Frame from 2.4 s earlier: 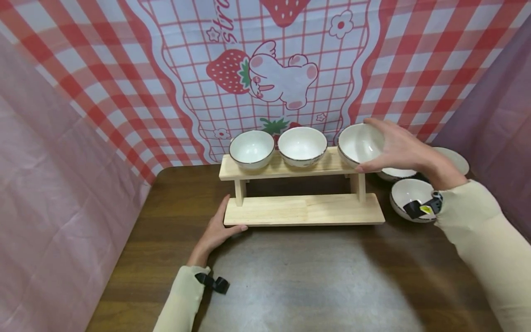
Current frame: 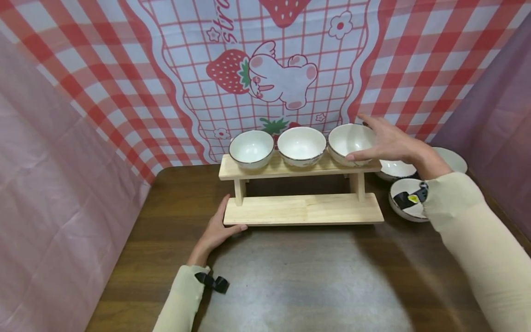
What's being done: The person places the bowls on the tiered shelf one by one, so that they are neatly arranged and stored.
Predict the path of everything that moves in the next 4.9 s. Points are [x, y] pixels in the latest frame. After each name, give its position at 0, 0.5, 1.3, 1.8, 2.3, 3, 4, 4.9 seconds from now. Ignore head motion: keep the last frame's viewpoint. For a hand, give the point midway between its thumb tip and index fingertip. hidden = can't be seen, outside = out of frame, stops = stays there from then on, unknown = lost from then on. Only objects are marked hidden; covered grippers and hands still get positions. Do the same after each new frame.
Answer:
right hand: [354, 135] [366, 129] [410, 139] [420, 156] [421, 172] [414, 188] [413, 193] [412, 194]

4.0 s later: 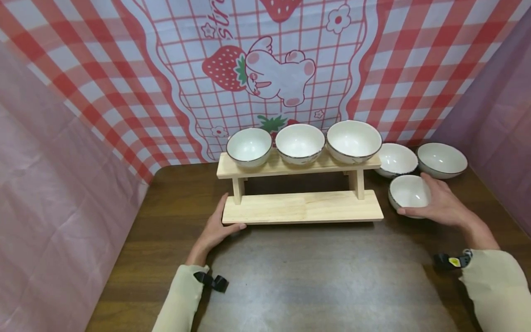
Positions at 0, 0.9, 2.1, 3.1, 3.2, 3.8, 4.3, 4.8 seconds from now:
white bowl with dark rim: [413, 196] [412, 196] [417, 193] [395, 201] [390, 201] [353, 206] [324, 207] [296, 207]
right hand: [413, 190] [412, 191] [418, 187] [398, 197] [394, 198] [355, 203] [327, 204] [300, 205]

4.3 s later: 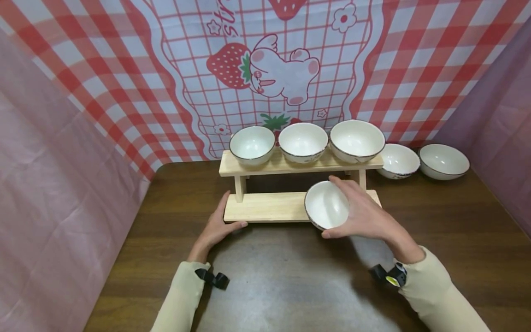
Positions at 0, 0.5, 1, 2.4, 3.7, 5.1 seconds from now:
white bowl with dark rim: [328, 206] [299, 206] [282, 204] [256, 199] stops
right hand: [330, 203] [303, 203] [285, 202] [260, 198] [261, 195] [284, 199]

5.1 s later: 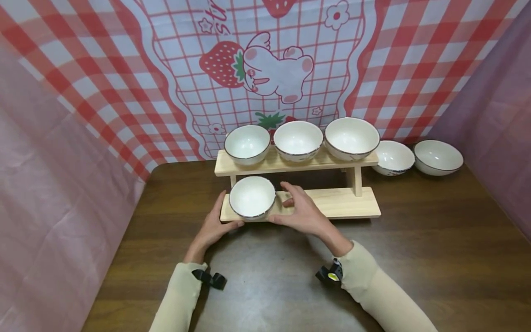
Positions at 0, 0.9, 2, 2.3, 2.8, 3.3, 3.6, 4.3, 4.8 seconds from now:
right hand: [280, 198] [271, 200] [336, 202] [361, 199] [396, 188] [425, 172] [439, 163] [448, 160] [446, 160]

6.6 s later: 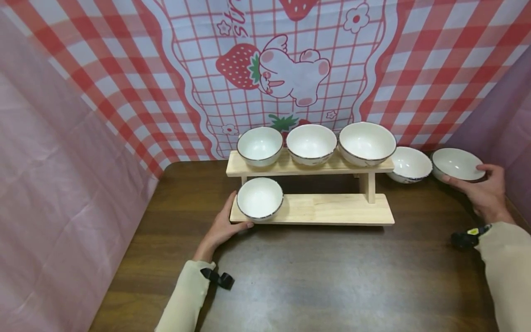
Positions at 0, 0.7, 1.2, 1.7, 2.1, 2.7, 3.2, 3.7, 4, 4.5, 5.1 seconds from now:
pale greenish-white bowl with dark rim: [458, 166] [460, 168] [466, 171] [466, 174] [464, 173] [448, 181] [433, 191] [410, 201] [390, 205] [355, 205] [326, 202]
right hand: [464, 170] [466, 175] [473, 179] [478, 182] [476, 182] [461, 193] [447, 203] [424, 216] [405, 220] [371, 218] [343, 213]

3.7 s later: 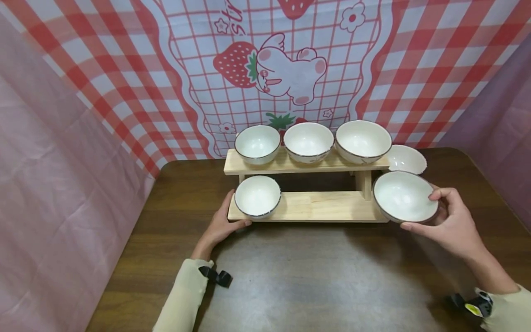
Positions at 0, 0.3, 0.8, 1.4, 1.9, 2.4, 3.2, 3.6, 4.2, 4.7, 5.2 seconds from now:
pale greenish-white bowl with dark rim: [405, 197] [386, 202] [351, 203] [323, 199] [314, 198] [309, 198] stops
right hand: [419, 213] [401, 217] [367, 215] [339, 210] [330, 208] [325, 206] [323, 204] [327, 198] [351, 195] [382, 191] [412, 182]

